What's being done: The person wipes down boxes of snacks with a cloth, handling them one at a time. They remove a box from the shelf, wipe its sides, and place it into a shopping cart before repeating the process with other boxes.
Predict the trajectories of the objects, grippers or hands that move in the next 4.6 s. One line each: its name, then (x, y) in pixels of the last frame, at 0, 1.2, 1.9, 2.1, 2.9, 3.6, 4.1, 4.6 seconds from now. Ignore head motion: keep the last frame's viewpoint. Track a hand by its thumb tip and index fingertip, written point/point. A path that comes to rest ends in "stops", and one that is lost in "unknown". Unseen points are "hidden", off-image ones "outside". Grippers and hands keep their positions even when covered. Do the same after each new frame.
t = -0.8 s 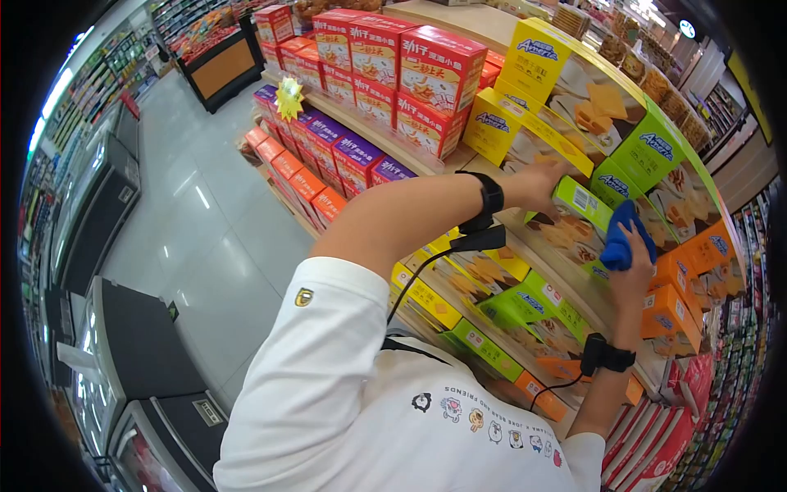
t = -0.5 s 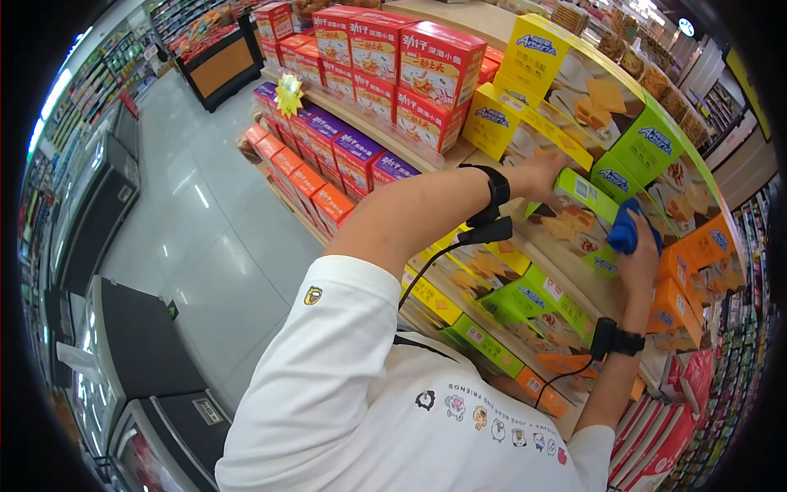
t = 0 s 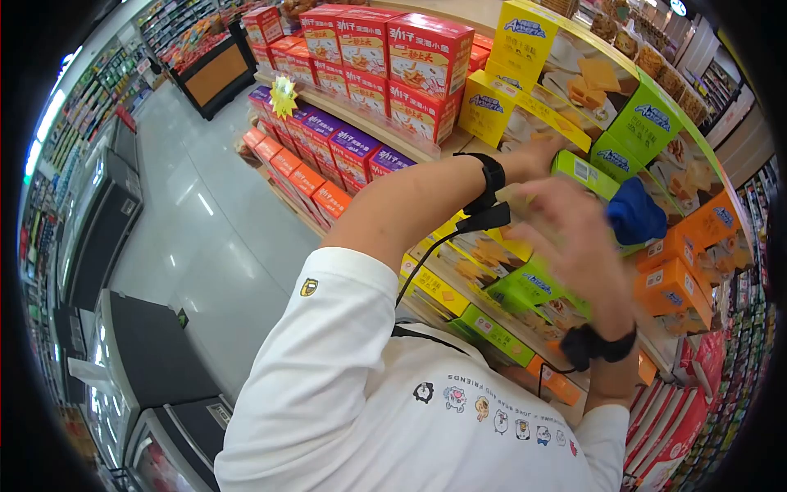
green snack box: (595, 189) (584, 203) (584, 199) (597, 193) (618, 213) (595, 202) (623, 216) (645, 194)
blue cloth: (636, 213) (636, 213) (636, 213) (636, 213) (571, 163) (652, 223) (638, 212) (667, 223)
left hand: (561, 192)/(562, 150) (557, 195)/(566, 149) (559, 194)/(573, 148) (564, 192)/(579, 149) (563, 186)/(573, 162) (558, 194)/(561, 158) (577, 209)/(589, 172) (620, 201)/(649, 138)
right hand: (517, 234)/(526, 191) (332, 434)/(321, 422) (414, 266)/(411, 250) (534, 185)/(545, 161) (545, 184)/(569, 150) (640, 222)/(656, 213) (615, 237)/(645, 199) (649, 235)/(688, 205)

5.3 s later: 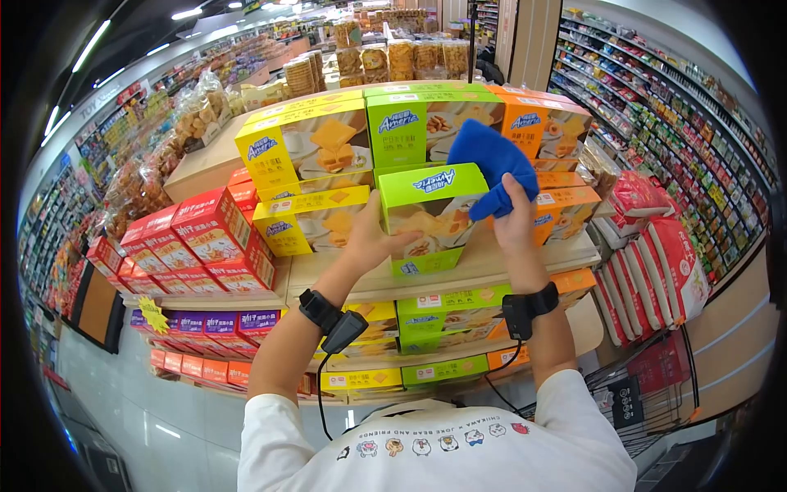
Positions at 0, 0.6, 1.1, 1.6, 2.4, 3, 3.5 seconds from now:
green snack box: (430, 215) (400, 222) (411, 224) (420, 223) (417, 226) (418, 222) (417, 228)
blue cloth: (494, 165) (431, 184) (447, 181) (466, 181) (464, 178) (466, 177) (462, 198)
left hand: (419, 235)/(400, 194) (418, 233)/(402, 193) (419, 238)/(403, 197) (423, 240)/(404, 198) (423, 241)/(404, 198) (425, 239)/(405, 198) (428, 250)/(408, 206)
right hand: (495, 182)/(499, 156) (402, 229)/(406, 186) (420, 220)/(428, 180) (431, 211)/(453, 177) (432, 202)/(447, 178) (434, 199)/(452, 174) (438, 246)/(435, 184)

